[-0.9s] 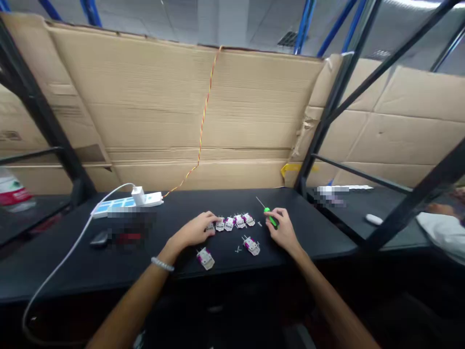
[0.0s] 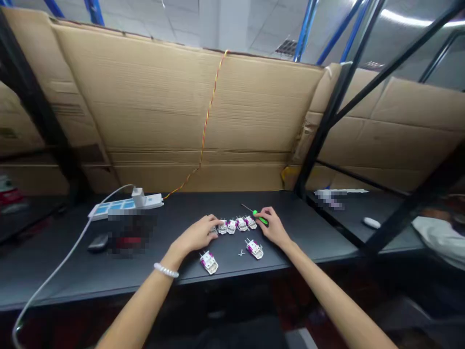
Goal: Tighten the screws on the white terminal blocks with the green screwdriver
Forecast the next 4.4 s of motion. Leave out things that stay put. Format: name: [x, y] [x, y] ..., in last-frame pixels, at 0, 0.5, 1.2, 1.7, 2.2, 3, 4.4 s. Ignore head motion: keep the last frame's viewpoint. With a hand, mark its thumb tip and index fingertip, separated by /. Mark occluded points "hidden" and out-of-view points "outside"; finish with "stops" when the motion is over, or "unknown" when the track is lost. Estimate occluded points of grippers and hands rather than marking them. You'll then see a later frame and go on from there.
green and black screwdriver: [256, 215] [277, 207] [286, 208] [284, 211] [287, 211] [286, 211] [251, 282]
white and purple terminal block: [209, 263] [209, 263] [223, 251] stops
left hand: [217, 235]/[225, 226] [211, 233]/[216, 224] [222, 261]/[231, 252] unknown
right hand: [257, 220]/[254, 217] [277, 211]/[279, 206] [294, 210]/[301, 204] [292, 212]/[299, 205] [293, 210]/[301, 205] [293, 210]/[300, 205] [240, 269]/[230, 270]

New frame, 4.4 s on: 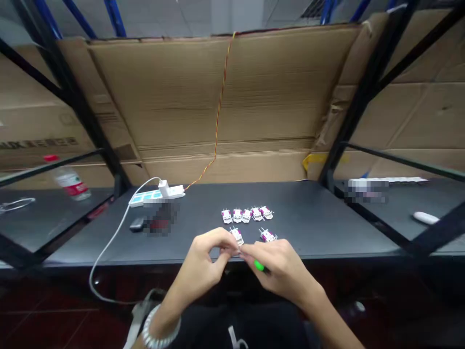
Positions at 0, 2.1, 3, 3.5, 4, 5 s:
green and black screwdriver: [259, 266] hidden [290, 240] [293, 242] [294, 242] [265, 216]
left hand: [235, 246]/[238, 254] [242, 241]/[238, 243] [234, 238]/[239, 243] [236, 235]/[239, 241] [235, 238]/[238, 243] [237, 245]/[240, 247]

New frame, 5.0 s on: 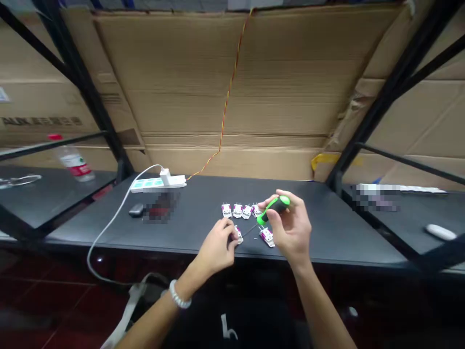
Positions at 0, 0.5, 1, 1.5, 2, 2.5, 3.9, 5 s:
green and black screwdriver: [267, 214] [258, 214] [258, 213] [257, 212] [253, 210] [250, 211] [246, 212] [244, 212]
right hand: [269, 209]/[276, 195] [257, 211]/[263, 195] [254, 211]/[261, 194] [252, 211]/[261, 193] [247, 209]/[254, 191] [243, 214]/[249, 189] [243, 213]/[243, 190] [241, 211]/[240, 188]

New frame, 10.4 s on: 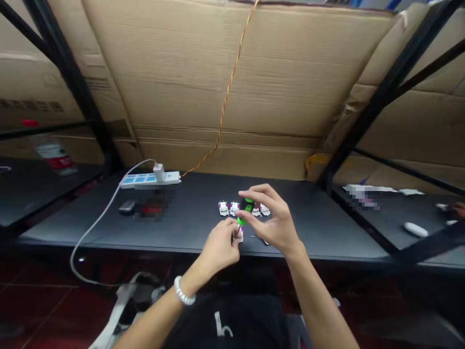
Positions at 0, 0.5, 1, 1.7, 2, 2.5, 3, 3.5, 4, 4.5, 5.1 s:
green and black screwdriver: [243, 213] [244, 212] [252, 211] [316, 220] [323, 221] [322, 220] [312, 220] stops
left hand: [234, 240]/[239, 241] [233, 241]/[239, 241] [233, 241]/[239, 241] [246, 236]/[251, 241] [248, 234]/[250, 240] [244, 233]/[247, 239] [232, 236]/[234, 242] [233, 232]/[237, 239] [234, 234]/[238, 240] stops
right hand: [240, 211]/[236, 194] [245, 205]/[238, 193] [258, 205]/[257, 191] [327, 214]/[344, 200] [333, 215]/[351, 200] [330, 216]/[353, 201] [319, 217]/[338, 202] [316, 218]/[335, 202] stops

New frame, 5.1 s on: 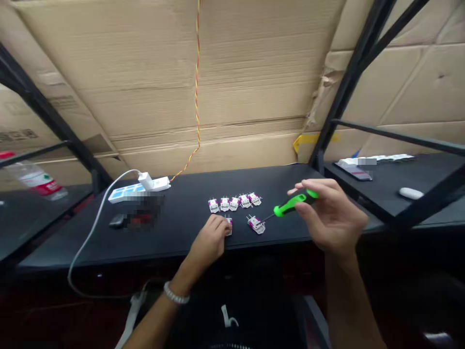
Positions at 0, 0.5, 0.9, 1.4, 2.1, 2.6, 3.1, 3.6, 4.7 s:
green and black screwdriver: [286, 207] [284, 208] [284, 208] [275, 210] [248, 214] [246, 216] [245, 216] [224, 211] [227, 208]
left hand: [226, 229]/[232, 234] [224, 229]/[231, 234] [225, 230]/[232, 232] [230, 232]/[233, 235] [231, 234]/[234, 235] stops
right hand: [292, 203]/[302, 185] [291, 205]/[301, 186] [290, 206]/[301, 185] [280, 208]/[289, 188] [254, 211]/[254, 192] [254, 214]/[254, 195] [252, 214]/[251, 195] [228, 208]/[212, 190] [230, 203]/[219, 182]

